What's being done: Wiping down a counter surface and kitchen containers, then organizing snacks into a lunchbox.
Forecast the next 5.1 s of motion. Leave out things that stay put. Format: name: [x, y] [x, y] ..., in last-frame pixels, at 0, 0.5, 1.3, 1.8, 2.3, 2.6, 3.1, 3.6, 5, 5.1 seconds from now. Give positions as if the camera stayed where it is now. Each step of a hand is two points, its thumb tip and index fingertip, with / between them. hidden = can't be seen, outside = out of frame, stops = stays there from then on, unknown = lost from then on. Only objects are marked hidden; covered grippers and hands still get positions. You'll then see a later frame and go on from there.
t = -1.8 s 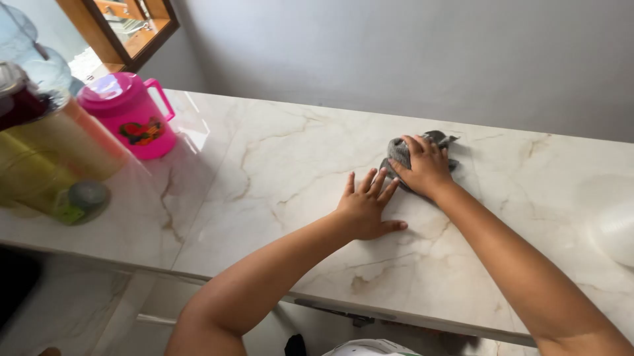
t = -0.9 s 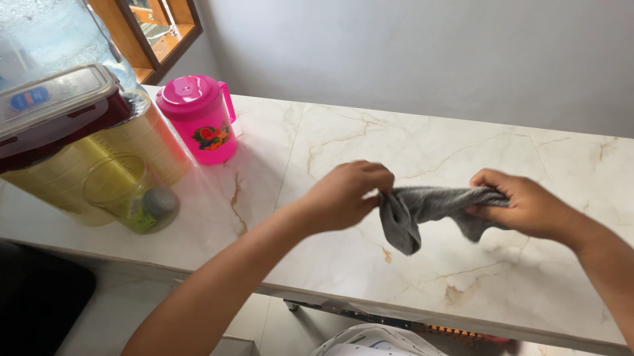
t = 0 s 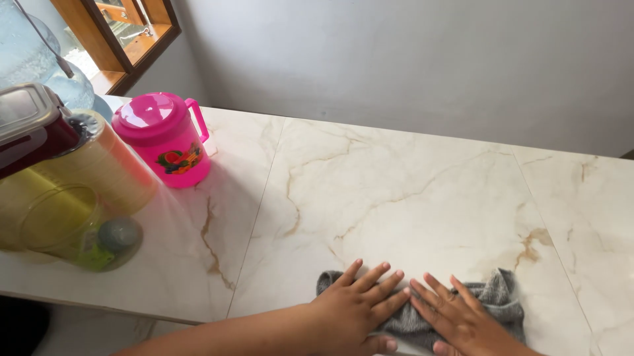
gray cleaning cloth: [421, 311] [400, 175] [394, 156] [399, 209] [427, 305] [480, 350] [543, 324] [558, 246] [541, 172] [525, 175]
left hand: [393, 344]/[407, 293] [385, 178]/[383, 151] [373, 157]/[373, 140] [374, 210]/[373, 186] [401, 308]/[397, 272] outside/[447, 313] [515, 310]/[512, 277] [530, 239]/[531, 216] [518, 175]/[516, 156] [502, 179]/[500, 157]
right hand: [428, 346]/[412, 295] [396, 181]/[389, 154] [386, 155]/[383, 138] [390, 210]/[395, 185] [426, 322]/[422, 281] outside/[476, 316] [536, 313]/[542, 282] [549, 235]/[557, 216] [538, 163]/[540, 152] [522, 166]/[525, 155]

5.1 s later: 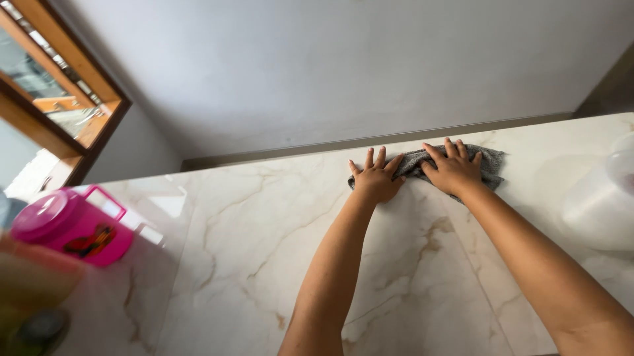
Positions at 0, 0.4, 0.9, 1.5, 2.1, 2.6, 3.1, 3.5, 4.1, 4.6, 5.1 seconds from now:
gray cleaning cloth: [426, 167] [303, 194] [234, 195] [239, 207] [268, 299] [321, 353] outside outside outside [334, 325] [307, 331]
left hand: [401, 177]/[399, 155] [278, 205]/[270, 186] [216, 207]/[208, 189] [212, 208]/[203, 190] [236, 307]/[226, 272] outside outside outside outside [142, 275]/[123, 283] outside
right hand: [421, 159]/[426, 145] [293, 191]/[298, 172] [224, 194]/[224, 176] [226, 207]/[239, 187] [259, 311]/[271, 274] [348, 346]/[348, 310] outside outside outside [513, 225]/[519, 211] outside

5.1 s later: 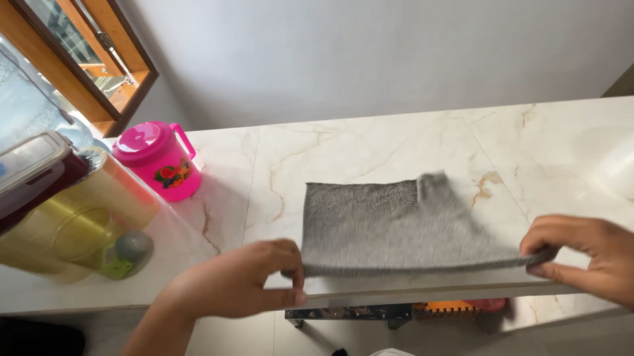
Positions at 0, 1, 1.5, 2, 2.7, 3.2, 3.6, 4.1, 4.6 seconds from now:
gray cleaning cloth: [396, 226] [349, 204] [321, 136] [333, 129] [469, 168] [522, 224] [431, 263] [310, 271] [264, 245]
left hand: [302, 302]/[293, 295] [342, 229]/[334, 195] [319, 144]/[311, 128] [328, 131]/[318, 118] [462, 182]/[451, 157] [518, 247]/[503, 209] [417, 298]/[405, 258] [290, 291]/[270, 264] [249, 253]/[226, 237]
right hand: [533, 271]/[532, 272] [359, 225]/[355, 200] [324, 138]/[325, 127] [338, 129]/[341, 119] [476, 178]/[482, 159] [533, 239]/[536, 214] [450, 292]/[444, 256] [328, 308]/[318, 268] [278, 264]/[274, 238]

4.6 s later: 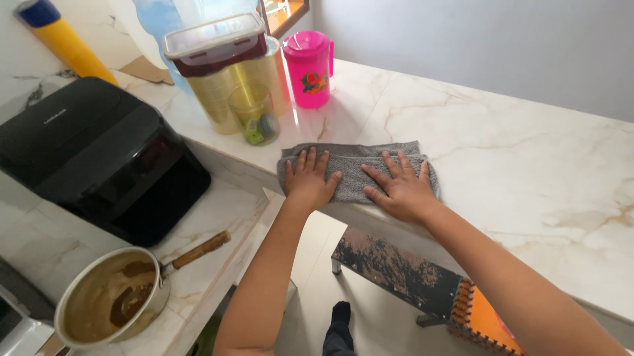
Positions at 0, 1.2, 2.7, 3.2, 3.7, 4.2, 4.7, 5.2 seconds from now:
gray cleaning cloth: [355, 172] [487, 128] [311, 90] [327, 69] [357, 83] [535, 162] [527, 240] [546, 234]
pink plastic mug with fruit print: [309, 78] [330, 77] hidden hidden [272, 222] [365, 147] [473, 160] [486, 146]
round pink lid: [305, 44] [329, 40] hidden hidden hidden [334, 131] [489, 133] [503, 121]
left hand: [339, 173]/[325, 154] [351, 68]/[337, 32] unknown
right hand: [363, 188]/[366, 170] [486, 131]/[510, 114] [294, 85]/[303, 71] [297, 72]/[296, 54] [368, 82]/[380, 66] [537, 170]/[565, 152] [513, 260]/[530, 227] [539, 219]/[560, 183]

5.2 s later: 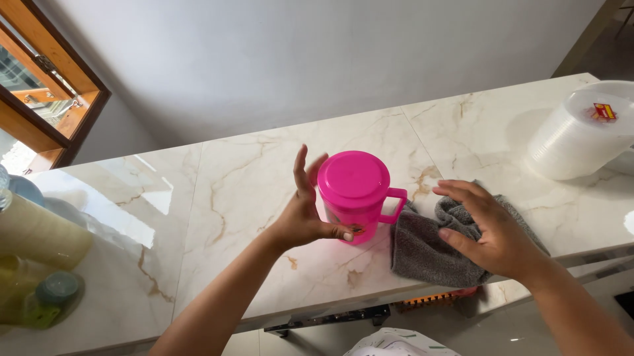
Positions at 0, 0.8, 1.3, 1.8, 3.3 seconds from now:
gray cleaning cloth: [456, 237] [456, 237] [456, 237] [456, 237] [351, 255]
pink plastic mug with fruit print: [355, 211] [290, 270] [277, 292] [300, 258] [234, 148]
round pink lid: [354, 176] [337, 240] [317, 276] [381, 195] [385, 181]
left hand: [352, 240]/[309, 148] [279, 260]/[317, 249] [290, 256]/[299, 279] [255, 262]/[295, 245] [204, 162]/[230, 148]
right hand: [442, 236]/[435, 193] [325, 288]/[304, 215] [314, 332]/[296, 270] [383, 246]/[372, 165] [332, 289]/[335, 250]

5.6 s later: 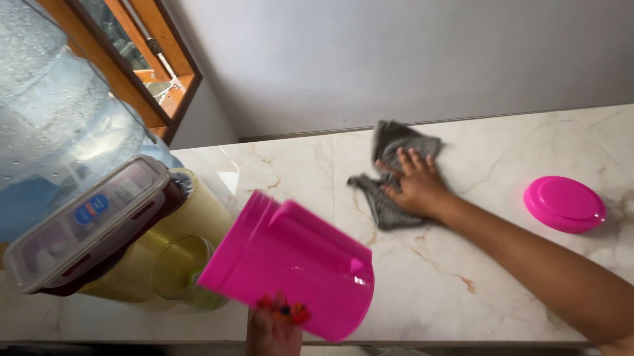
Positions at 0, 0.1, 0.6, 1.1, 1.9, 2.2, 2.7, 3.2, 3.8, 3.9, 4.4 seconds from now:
gray cleaning cloth: [396, 175] [408, 204] outside [614, 287] [589, 165] [534, 203] [552, 215] [587, 167] [563, 197] [578, 189] [558, 213]
pink plastic mug with fruit print: [292, 267] [336, 224] [513, 207] [528, 211] [511, 213] [471, 190] [514, 186] [534, 219] [505, 214] [518, 215] [505, 228]
left hand: [274, 297]/[293, 278] [299, 257]/[317, 243] [488, 194]/[496, 196] [501, 199]/[512, 201] [470, 186]/[516, 189] [436, 178]/[456, 175] [452, 172]/[492, 156] [475, 206]/[525, 206] [463, 181]/[444, 159] [507, 205]/[445, 159] [507, 229]/[490, 163]
right hand: [383, 187]/[378, 163] [396, 229]/[383, 197] outside outside [597, 221]/[581, 163] [546, 228]/[509, 205] [543, 269]/[534, 225] [602, 195]/[578, 163] [555, 219]/[544, 186] [572, 207]/[556, 176] [565, 220]/[521, 208]

